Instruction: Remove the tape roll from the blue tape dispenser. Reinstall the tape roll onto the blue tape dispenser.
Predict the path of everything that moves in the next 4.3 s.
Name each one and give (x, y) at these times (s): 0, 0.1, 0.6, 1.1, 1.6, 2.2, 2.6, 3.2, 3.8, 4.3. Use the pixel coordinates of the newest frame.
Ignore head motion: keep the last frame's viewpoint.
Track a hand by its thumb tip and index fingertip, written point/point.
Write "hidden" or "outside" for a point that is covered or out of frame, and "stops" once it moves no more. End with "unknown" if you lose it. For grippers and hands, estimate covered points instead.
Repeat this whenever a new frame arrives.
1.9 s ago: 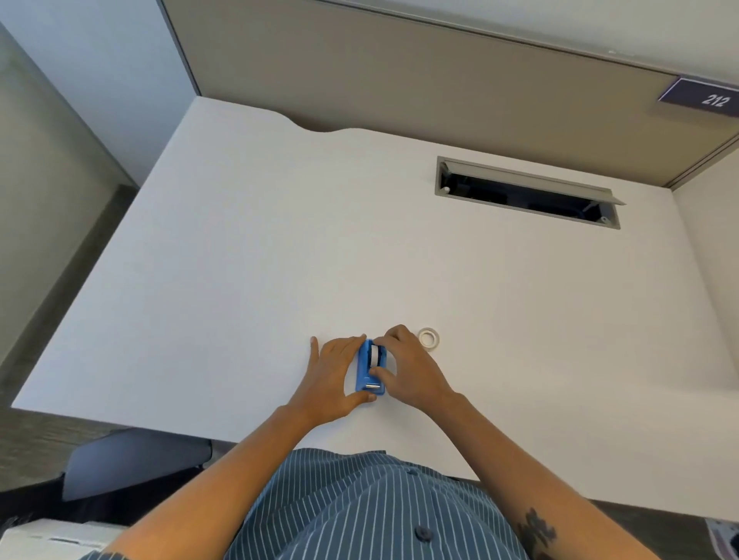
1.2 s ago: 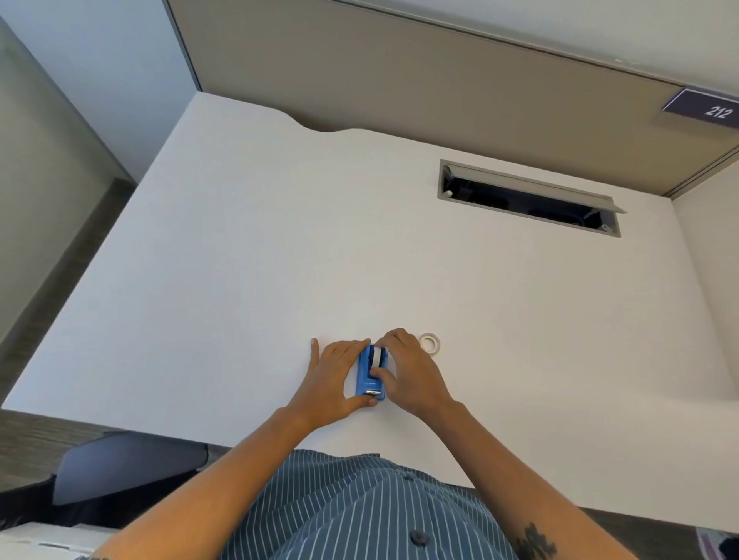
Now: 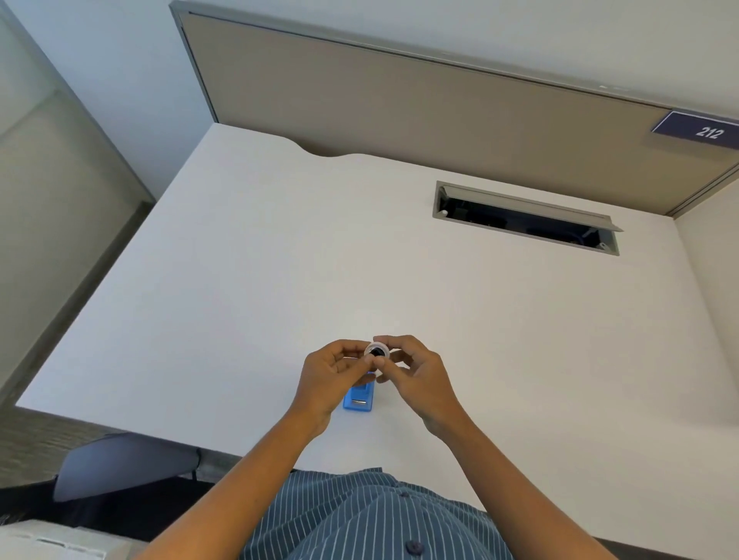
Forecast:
white tape roll: (376, 352) (380, 352) (389, 350) (393, 352) (391, 348) (366, 324) (371, 313) stops
black tape spindle: (376, 352) (379, 352) (389, 350) (391, 353) (392, 349) (414, 344) (422, 344) (438, 345) (461, 351) (468, 355)
left hand: (371, 358)/(369, 347) (373, 358)/(371, 348) (383, 353)/(380, 345) (385, 353)/(385, 345) (382, 347)/(382, 337) (361, 320)/(360, 316) (364, 310)/(364, 308) (379, 307)/(377, 295) (420, 376)/(432, 341) (431, 361)/(426, 344)
right hand: (376, 356)/(377, 339) (384, 357)/(381, 343) (392, 354)/(389, 339) (391, 356)/(394, 344) (386, 358)/(393, 339) (409, 351)/(411, 337) (416, 349)/(420, 337) (433, 351)/(438, 339) (455, 357)/(461, 347) (462, 363)/(467, 351)

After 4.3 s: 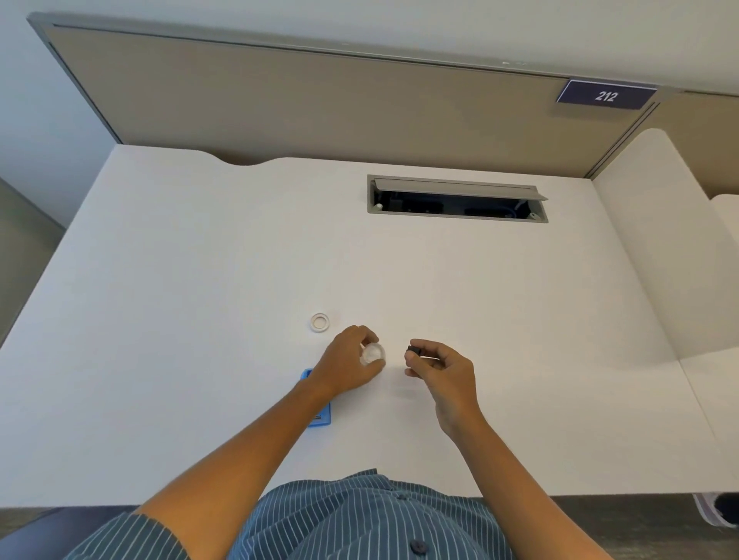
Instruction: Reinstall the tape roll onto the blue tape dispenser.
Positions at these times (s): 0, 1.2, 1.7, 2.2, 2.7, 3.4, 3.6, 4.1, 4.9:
clear tape roll: (372, 354) (370, 368) (376, 371) (381, 373) (378, 369) (374, 375) (367, 373) (335, 376) (304, 378)
black tape spindle: (413, 350) (379, 358) (380, 361) (383, 362) (380, 361) (354, 367) (347, 368) (329, 372) (307, 372)
left hand: (382, 361)/(375, 344) (364, 343)/(370, 354) (367, 347)/(372, 358) (373, 348)/(377, 361) (369, 345)/(373, 360) (367, 349)/(372, 367) (362, 348)/(367, 364) (334, 352)/(337, 371) (299, 372)/(310, 369)
right hand: (409, 358)/(412, 345) (382, 365)/(382, 352) (384, 371)/(383, 356) (385, 374)/(384, 357) (383, 366)/(380, 351) (377, 371)/(375, 357) (372, 367)/(370, 355) (337, 383)/(342, 366) (313, 379)/(317, 373)

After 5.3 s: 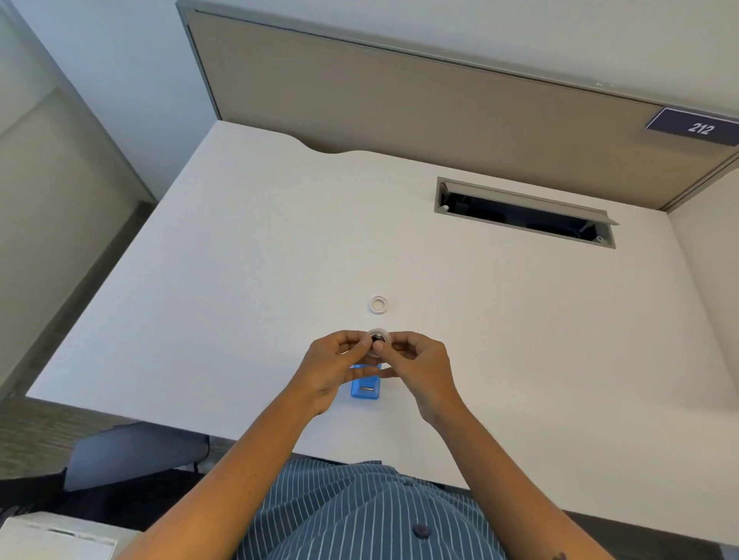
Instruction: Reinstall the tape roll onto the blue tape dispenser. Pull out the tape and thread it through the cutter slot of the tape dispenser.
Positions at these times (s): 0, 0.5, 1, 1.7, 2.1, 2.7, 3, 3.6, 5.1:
clear tape roll: (379, 341) (379, 339) (378, 338) (376, 346) (369, 354) stops
black tape spindle: (378, 338) (378, 337) (376, 339) (373, 347) (368, 355) stops
left hand: (371, 340)/(373, 339) (372, 340)/(374, 331) (370, 338)/(379, 346) (334, 331)/(341, 333) (343, 366)/(345, 350) (347, 363)/(348, 351) (348, 360)/(350, 350) (351, 357)/(352, 348) (355, 356)/(353, 345)
right hand: (379, 344)/(381, 339) (379, 343)/(381, 335) (369, 352)/(382, 319) (368, 363)/(371, 332) (362, 369)/(367, 340) (361, 368)/(367, 342) (360, 368)/(366, 345) (362, 367)/(370, 335) (365, 368)/(369, 346)

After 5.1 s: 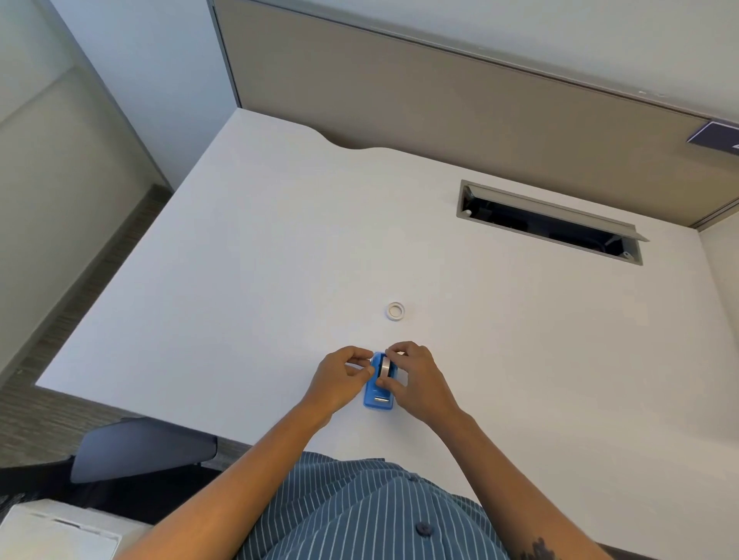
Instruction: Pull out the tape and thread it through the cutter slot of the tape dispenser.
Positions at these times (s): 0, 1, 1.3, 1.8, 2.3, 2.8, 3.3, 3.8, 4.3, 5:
left hand: (371, 365)/(369, 353) (384, 363)/(382, 350) (379, 367)/(383, 351) (388, 371)/(385, 351) (384, 361)/(383, 348) (382, 355)/(383, 347) (382, 353)/(383, 347) (384, 355)/(384, 348) stops
right hand: (380, 379)/(386, 355) (384, 371)/(384, 362) (387, 368)/(385, 362) (395, 363)/(388, 363) (389, 376)/(386, 359) (385, 384)/(384, 355) (387, 379)/(385, 355) (388, 368)/(385, 356) (385, 371)/(385, 356) (385, 377)/(387, 360)

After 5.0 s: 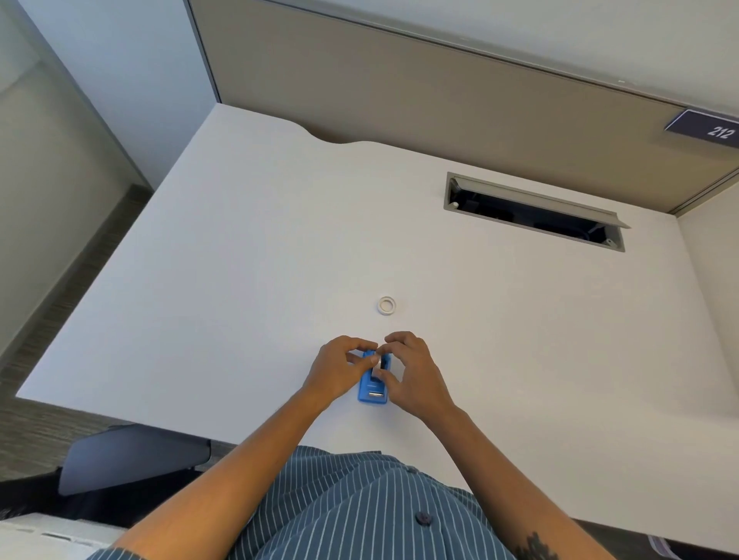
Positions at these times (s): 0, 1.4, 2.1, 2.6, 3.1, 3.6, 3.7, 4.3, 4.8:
clear tape roll: (378, 363) (378, 363) (378, 361) (378, 363) (378, 363) (379, 361) (378, 362) (379, 360) (381, 348)
black tape spindle: hidden hidden hidden hidden hidden hidden (378, 361) (379, 360) (380, 345)
left hand: (375, 354)/(374, 343) (376, 367)/(372, 345) (375, 367)/(372, 349) (378, 375)/(376, 349) (379, 372)/(377, 350) (378, 376)/(374, 352) (377, 379)/(371, 347) (366, 378)/(367, 344) (375, 362)/(372, 333)
right hand: (378, 372)/(380, 355) (391, 366)/(386, 363) (380, 362)/(381, 358) (389, 368)/(384, 368) (388, 364)/(386, 366) (383, 367)/(380, 352) (378, 370)/(376, 344) (378, 370)/(378, 337) (373, 353)/(381, 338)

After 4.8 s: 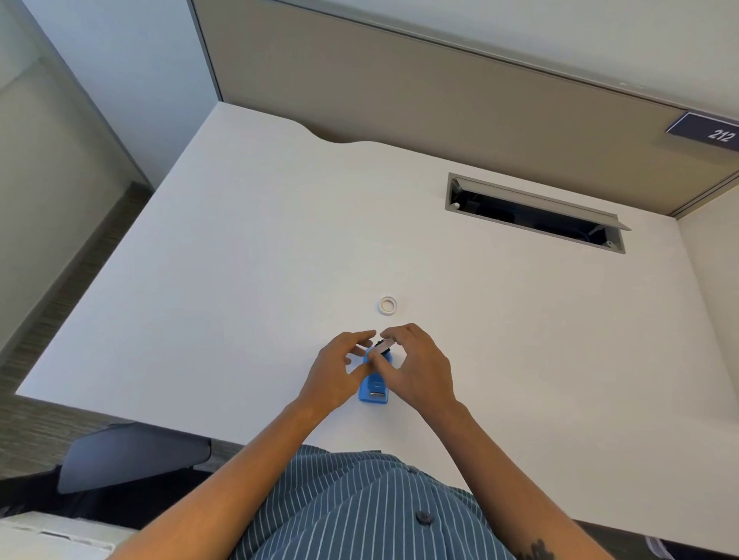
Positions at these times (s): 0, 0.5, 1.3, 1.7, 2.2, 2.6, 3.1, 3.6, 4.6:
clear tape roll: (382, 348) (377, 345) (384, 358) stops
black tape spindle: (381, 345) (375, 347) (380, 358) stops
left hand: (376, 362)/(373, 333) (369, 350)/(375, 327) (348, 363)/(365, 343) (345, 367)/(363, 349) (343, 370)/(360, 353) (345, 371)/(359, 353) (354, 378)/(381, 346) (377, 377)/(382, 347) (380, 369)/(382, 349)
right hand: (375, 353)/(382, 338) (378, 348)/(387, 350) (379, 362)/(389, 371) (381, 362)/(388, 376) (380, 362)/(391, 374) (374, 371)/(390, 371) (382, 371)/(384, 361) (385, 370)/(379, 359) (391, 361)/(382, 357)

